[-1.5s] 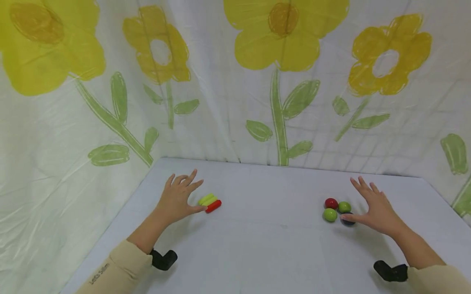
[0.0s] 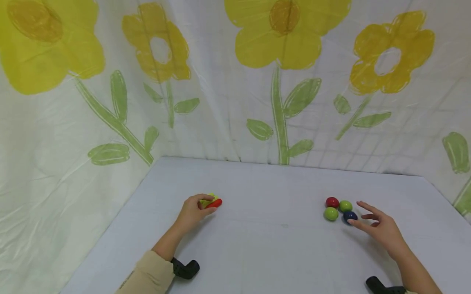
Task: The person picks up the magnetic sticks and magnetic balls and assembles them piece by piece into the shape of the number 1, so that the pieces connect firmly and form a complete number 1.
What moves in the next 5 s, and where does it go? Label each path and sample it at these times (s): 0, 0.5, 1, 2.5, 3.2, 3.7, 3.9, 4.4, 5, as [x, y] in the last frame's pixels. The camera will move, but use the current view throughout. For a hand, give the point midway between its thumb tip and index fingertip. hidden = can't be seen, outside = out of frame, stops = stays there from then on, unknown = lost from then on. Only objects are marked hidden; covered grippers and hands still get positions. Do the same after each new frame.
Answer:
red magnetic stick: [214, 205] [214, 204] [214, 205] [217, 206] [228, 209] [240, 210] [246, 213] [255, 220] [264, 227]
left hand: [211, 206] [212, 207] [211, 207] [214, 209] [226, 209] [237, 208] [243, 211] [253, 218] [262, 226]

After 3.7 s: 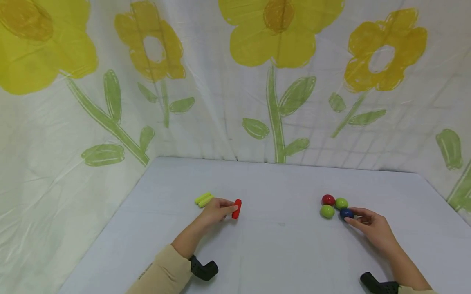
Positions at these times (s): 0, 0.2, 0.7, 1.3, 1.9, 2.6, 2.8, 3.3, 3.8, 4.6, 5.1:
red magnetic stick: [236, 209] [242, 213] [251, 219] [260, 226] [264, 228] stops
dark blue magnetic ball: [347, 215] [347, 215] [347, 215] [346, 214] [347, 215] [347, 214] [347, 214] [347, 214] [348, 215] [338, 205] [315, 201]
left hand: [234, 207] [239, 211] [249, 217] [259, 225] [263, 227] stops
right hand: [345, 214] [345, 214] [345, 215] [345, 215] [345, 215] [345, 214] [345, 214] [345, 215] [346, 215] [336, 205] [312, 201]

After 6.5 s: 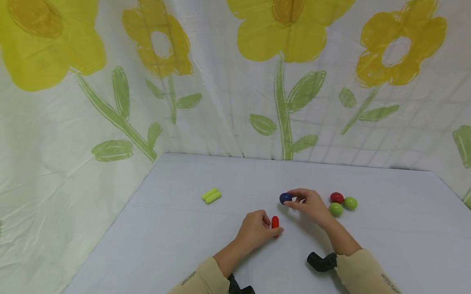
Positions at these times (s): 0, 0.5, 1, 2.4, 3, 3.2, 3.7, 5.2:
dark blue magnetic ball: [286, 198] [278, 204] stops
right hand: [283, 199] [276, 204] [277, 205] [275, 208] [275, 207] [275, 208] [275, 208] [291, 202]

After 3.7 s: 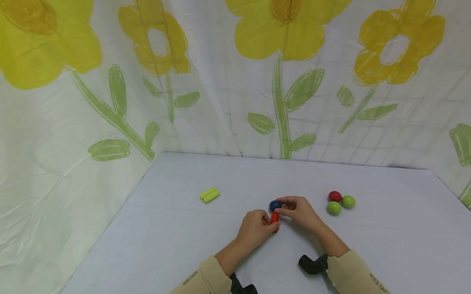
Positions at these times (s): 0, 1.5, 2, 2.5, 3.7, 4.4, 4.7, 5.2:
right hand: [273, 207] [290, 201] [303, 200] [318, 200] [330, 209] [334, 213] [334, 215] [330, 216]

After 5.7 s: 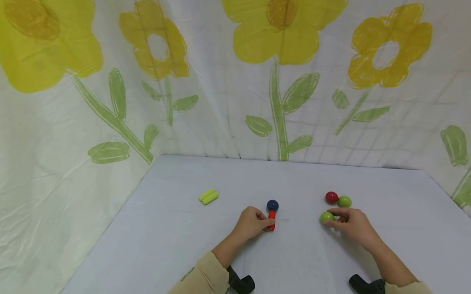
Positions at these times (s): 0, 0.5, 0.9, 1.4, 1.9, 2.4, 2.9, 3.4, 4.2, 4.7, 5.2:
green magnetic ball: [327, 219] [321, 219] [313, 221] [299, 224] [286, 229] [278, 231] [274, 229] stops
right hand: [323, 218] [318, 219] [308, 221] [295, 224] [282, 227] [273, 229] stops

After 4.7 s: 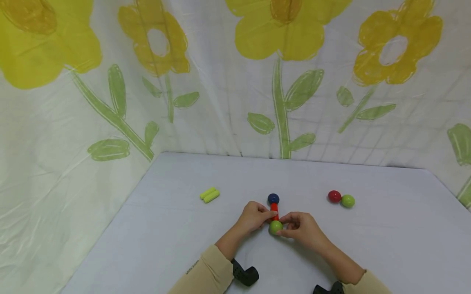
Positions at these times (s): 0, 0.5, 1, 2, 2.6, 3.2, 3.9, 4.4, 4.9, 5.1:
left hand: [271, 217] [271, 217] [271, 217] [232, 194] [212, 192] [210, 195] [210, 197] [211, 198] stops

